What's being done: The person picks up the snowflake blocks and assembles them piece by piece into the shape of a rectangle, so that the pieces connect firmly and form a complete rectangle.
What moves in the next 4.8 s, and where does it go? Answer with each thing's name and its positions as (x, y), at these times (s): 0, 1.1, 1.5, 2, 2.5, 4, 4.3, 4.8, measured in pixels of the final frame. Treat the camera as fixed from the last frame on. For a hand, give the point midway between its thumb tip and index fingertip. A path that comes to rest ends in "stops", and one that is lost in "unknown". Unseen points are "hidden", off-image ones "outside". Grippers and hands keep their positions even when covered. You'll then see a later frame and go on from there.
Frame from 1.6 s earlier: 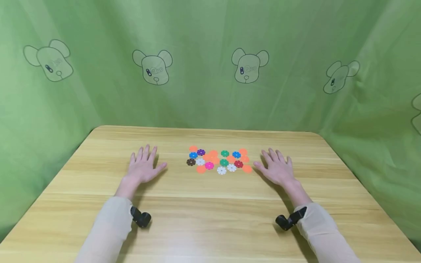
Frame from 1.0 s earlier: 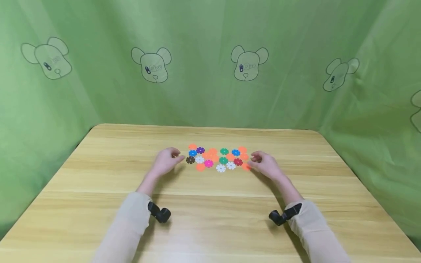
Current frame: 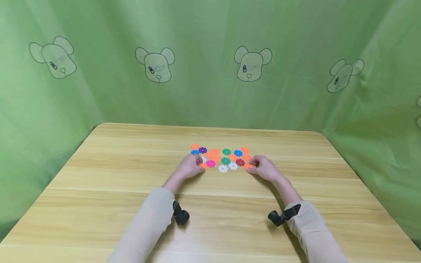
orange snowflake block: (249, 166) (248, 167) (240, 167) (223, 167) (215, 165) (211, 170) stops
right hand: (257, 166) (257, 166) (250, 164) (234, 164) (226, 165) (223, 171) stops

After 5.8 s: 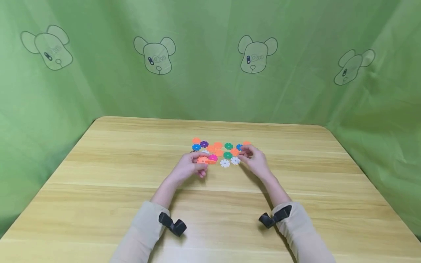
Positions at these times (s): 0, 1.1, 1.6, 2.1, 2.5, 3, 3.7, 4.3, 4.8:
red snowflake block: hidden (244, 158) (232, 158) (222, 161) (220, 161) (220, 162) (219, 163) (216, 165) (216, 167)
right hand: (248, 152) (253, 158) (242, 157) (233, 161) (230, 161) (230, 161) (229, 162) (226, 163) (226, 164)

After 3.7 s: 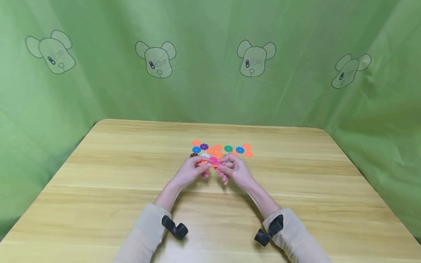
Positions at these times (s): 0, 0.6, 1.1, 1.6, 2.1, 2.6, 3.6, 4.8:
orange snowflake block: (235, 153) (235, 153) (235, 153) (235, 153) (235, 153) (235, 153) (237, 155) (221, 165)
right hand: (229, 164) (225, 165) (226, 166) (227, 167) (243, 157) (246, 151) (247, 155) (232, 163)

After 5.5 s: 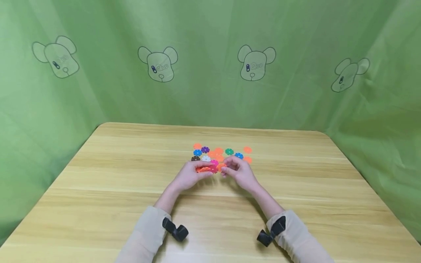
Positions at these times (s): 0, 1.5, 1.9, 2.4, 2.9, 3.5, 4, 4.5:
orange snowflake block: (248, 159) (248, 159) (248, 159) (248, 159) (248, 160) (249, 161) (242, 165) (232, 168)
right hand: (232, 166) (233, 166) (249, 157) (259, 157) (257, 159) (258, 160) (252, 163) (242, 167)

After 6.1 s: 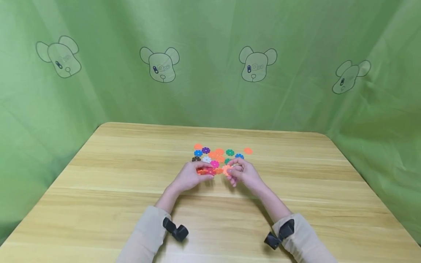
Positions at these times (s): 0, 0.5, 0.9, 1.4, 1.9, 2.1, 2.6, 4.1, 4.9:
red snowflake block: (211, 172) (211, 172) (212, 173) (210, 176) (207, 176) (206, 176) stops
orange snowflake block: (219, 171) (219, 170) (220, 171) (217, 173) (213, 176) (212, 176) (209, 176) stops
orange snowflake block: (227, 170) (226, 170) (225, 171) (224, 173) (219, 176) (218, 176) (217, 177) stops
white snowflake block: hidden hidden hidden hidden hidden hidden hidden (237, 171) (225, 174)
right hand: (237, 168) (237, 168) (236, 168) (235, 170) (231, 174) (230, 174) (231, 173) (247, 170) (236, 173)

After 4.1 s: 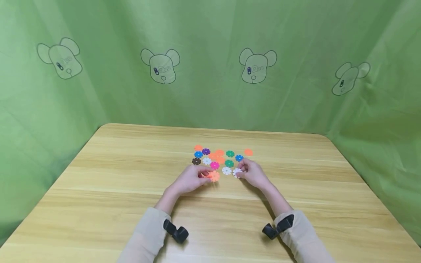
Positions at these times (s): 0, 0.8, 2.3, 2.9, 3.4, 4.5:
white snowflake block: (237, 172) (225, 175) (223, 176) (222, 176) stops
right hand: (247, 171) (236, 173) (233, 176) (232, 175) (231, 176) (254, 159)

